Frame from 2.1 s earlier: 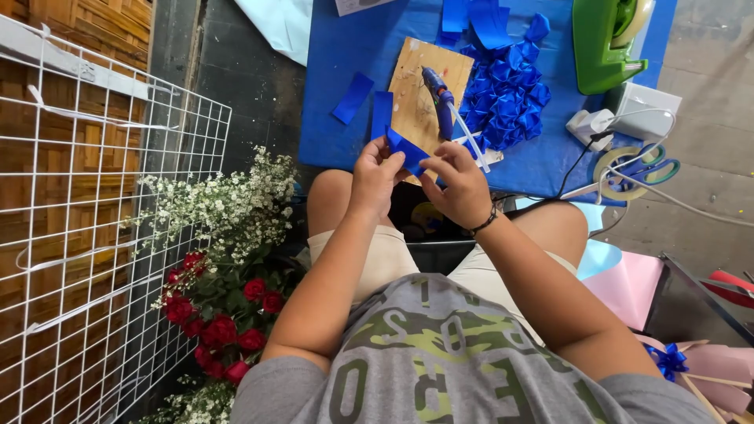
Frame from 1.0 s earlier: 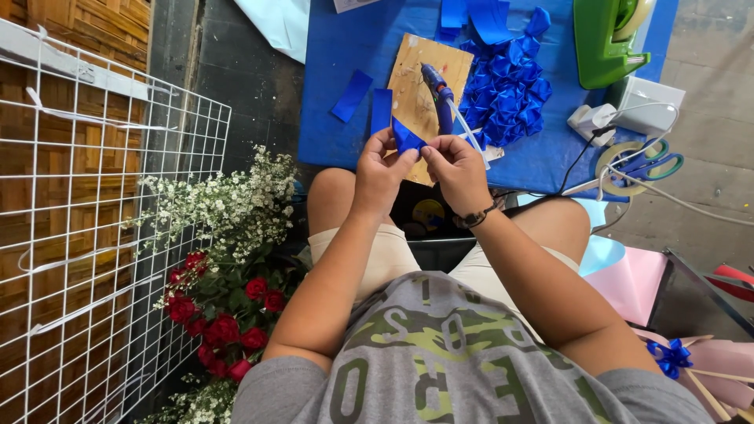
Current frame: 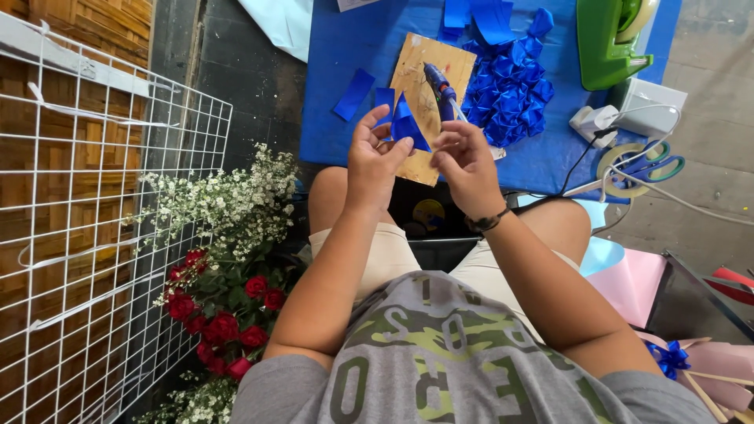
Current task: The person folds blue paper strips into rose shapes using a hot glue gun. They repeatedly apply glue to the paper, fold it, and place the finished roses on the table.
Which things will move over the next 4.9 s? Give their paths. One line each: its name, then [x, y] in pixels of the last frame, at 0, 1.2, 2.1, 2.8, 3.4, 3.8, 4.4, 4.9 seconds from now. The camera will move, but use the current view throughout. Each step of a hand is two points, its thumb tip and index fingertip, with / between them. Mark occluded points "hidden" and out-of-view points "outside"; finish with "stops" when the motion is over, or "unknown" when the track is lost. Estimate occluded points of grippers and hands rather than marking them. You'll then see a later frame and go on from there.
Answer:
blue ribbon strip: [406, 125] [420, 135] [417, 141] [413, 139] [415, 148] [422, 145] stops
left hand: [410, 141]/[383, 107] [420, 156]/[396, 101] [424, 156]/[402, 113] [427, 151]/[404, 114] [424, 161]/[408, 119] stops
right hand: [439, 152]/[443, 124] [426, 150]/[430, 139] [434, 127]/[434, 124] [437, 143]/[428, 140] [434, 151]/[430, 128] [433, 148]/[436, 154] stops

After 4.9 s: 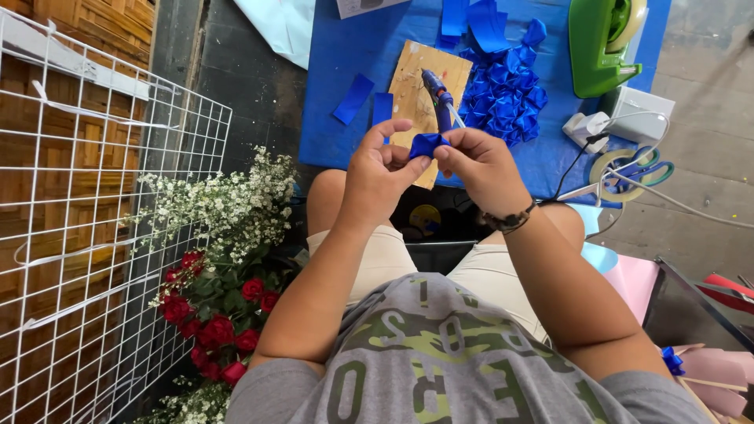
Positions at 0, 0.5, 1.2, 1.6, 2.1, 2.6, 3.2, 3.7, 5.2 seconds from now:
blue ribbon strip: [426, 145] [436, 144] [438, 228] [486, 185] hidden hidden hidden hidden hidden
blue ribbon strip: [382, 108] [382, 108] [382, 108] [382, 108] [382, 108] [385, 118] [398, 142] stops
blue hot glue gun: [439, 99] [439, 99] [439, 99] [439, 99] [439, 99] [439, 99] [438, 98] [433, 100] [435, 133]
left hand: [427, 160]/[410, 123] [429, 162]/[408, 123] [437, 255]/[437, 228] [396, 255]/[393, 265] [379, 155]/[379, 139] [393, 147]/[391, 147] [463, 146]/[456, 168] [458, 139]/[453, 159] [400, 161]/[398, 135]
right hand: [438, 149]/[437, 151] [480, 129]/[451, 124] [451, 223]/[448, 226] [496, 182]/[495, 184] [516, 138]/[516, 138] [468, 146]/[470, 132] [434, 124]/[444, 122] [427, 128]/[437, 112] [425, 148]/[438, 142]

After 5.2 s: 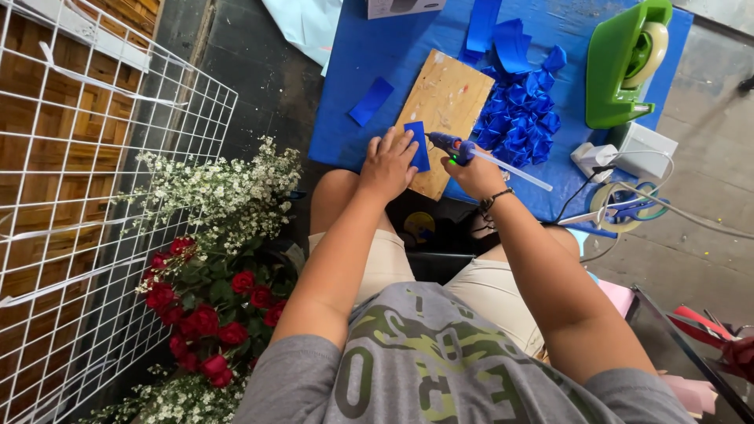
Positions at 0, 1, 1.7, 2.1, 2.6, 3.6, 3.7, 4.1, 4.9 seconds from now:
blue ribbon strip: [417, 146] [417, 146] [417, 145] [417, 145] [417, 145] [419, 147] [420, 150] [413, 174] [421, 187]
blue hot glue gun: [455, 147] [450, 143] [452, 155] [454, 162] [461, 166] [455, 109] [457, 112] stops
left hand: [415, 170]/[416, 143] [414, 168]/[416, 143] [414, 168]/[416, 143] [415, 169]/[417, 144] [415, 168]/[417, 143] [410, 138]/[408, 122] [410, 139]/[409, 125] [424, 152]/[429, 150] [406, 181]/[405, 180]
right hand: [444, 161]/[456, 156] [438, 161]/[449, 156] [440, 171]/[454, 169] [442, 176]/[456, 175] [451, 183]/[458, 179] [450, 146]/[465, 118] [464, 152]/[480, 121] [468, 178]/[466, 169] [446, 182]/[443, 181]

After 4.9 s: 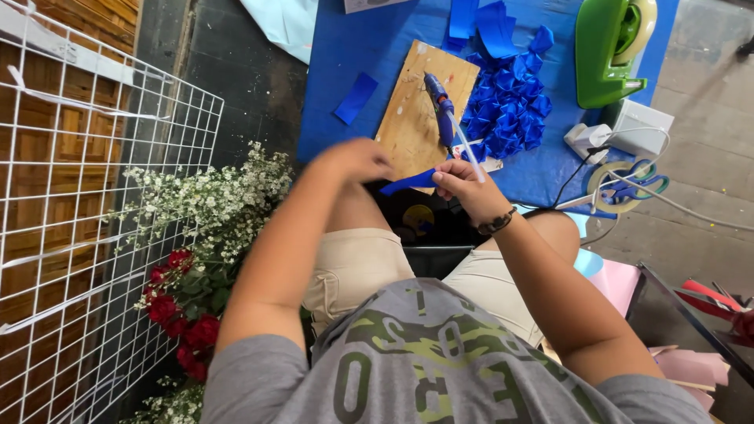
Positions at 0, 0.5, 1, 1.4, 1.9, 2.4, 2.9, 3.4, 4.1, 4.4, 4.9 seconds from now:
blue ribbon strip: [410, 181] [408, 157] [409, 161] [405, 164] [404, 164] [413, 162] [415, 162] [416, 161] [427, 150] [414, 149] [417, 154]
left hand: [394, 177]/[394, 175] [300, 113]/[303, 104] [399, 151]/[401, 155] [399, 154]/[404, 157] [399, 154]/[403, 157] [403, 157]/[413, 161] [413, 157]/[411, 158] [417, 158]/[404, 155] [422, 150]/[417, 149] [411, 141]/[406, 125] [413, 157]/[406, 136]
right hand: [434, 176]/[431, 174] [430, 152]/[429, 151] [431, 154]/[426, 146] [425, 160]/[422, 163] [423, 162]/[423, 165] [429, 168]/[425, 167] [438, 168]/[427, 166] [441, 169]/[434, 168] [460, 193]/[454, 177] [445, 189]/[444, 173] [434, 177]/[437, 173]

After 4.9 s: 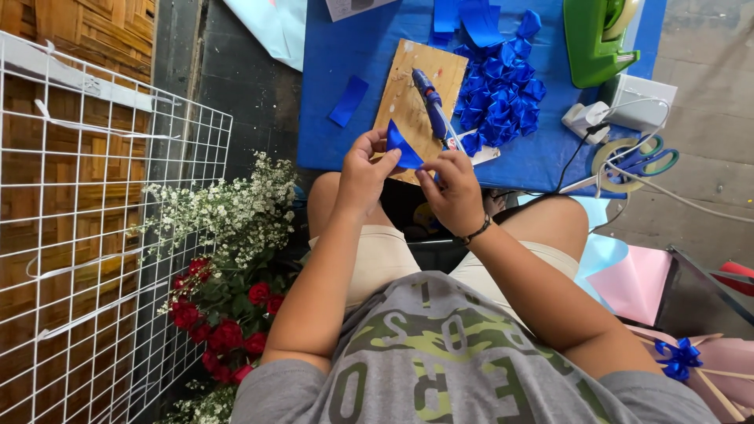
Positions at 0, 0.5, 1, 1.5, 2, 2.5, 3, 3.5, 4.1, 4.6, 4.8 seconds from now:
blue ribbon strip: [402, 147] [402, 145] [406, 137] [405, 133] [415, 131] [422, 133] [427, 135] [426, 133] [423, 145] [418, 145] [415, 145]
left hand: [398, 150]/[390, 131] [401, 148]/[392, 129] [417, 159]/[396, 120] [413, 152]/[385, 108] [414, 152]/[389, 107] [416, 152]/[395, 102] [421, 161]/[401, 102] [426, 160]/[396, 100] [425, 164]/[407, 111] stops
right hand: [421, 168]/[424, 164] [419, 160]/[419, 156] [422, 158]/[423, 162] [443, 169]/[442, 137] [432, 156]/[434, 151] [430, 152]/[434, 143] [430, 154]/[436, 153] [433, 154]/[435, 158] [446, 131]/[446, 127] [450, 144]/[432, 146] [454, 150]/[431, 146]

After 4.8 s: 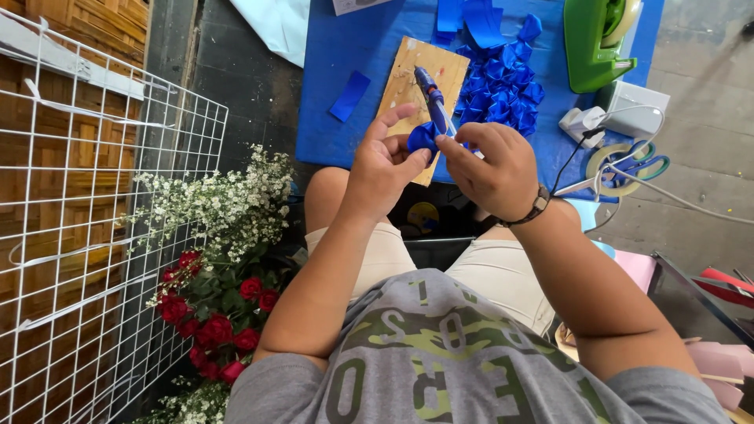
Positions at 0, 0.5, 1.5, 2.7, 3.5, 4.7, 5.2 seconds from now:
blue ribbon strip: [422, 139] [427, 140] [437, 140] [606, 71] hidden hidden hidden
blue ribbon strip: [349, 95] [349, 95] [349, 95] [349, 95] [349, 95] [373, 123] [405, 139]
blue hot glue gun: [432, 95] [432, 95] [432, 95] [432, 95] [432, 95] [445, 86] [468, 101]
left hand: [429, 155]/[412, 104] [428, 155]/[414, 104] [439, 156]/[417, 109] [205, 183]/[213, 164] [263, 173]/[246, 161] [377, 146]/[378, 138] [403, 161]/[398, 146]
right hand: [460, 145]/[438, 140] [452, 144]/[445, 138] [445, 141]/[446, 149] [623, 76]/[625, 89] [517, 129]/[518, 124] [442, 124]/[447, 117] [458, 135]/[458, 139]

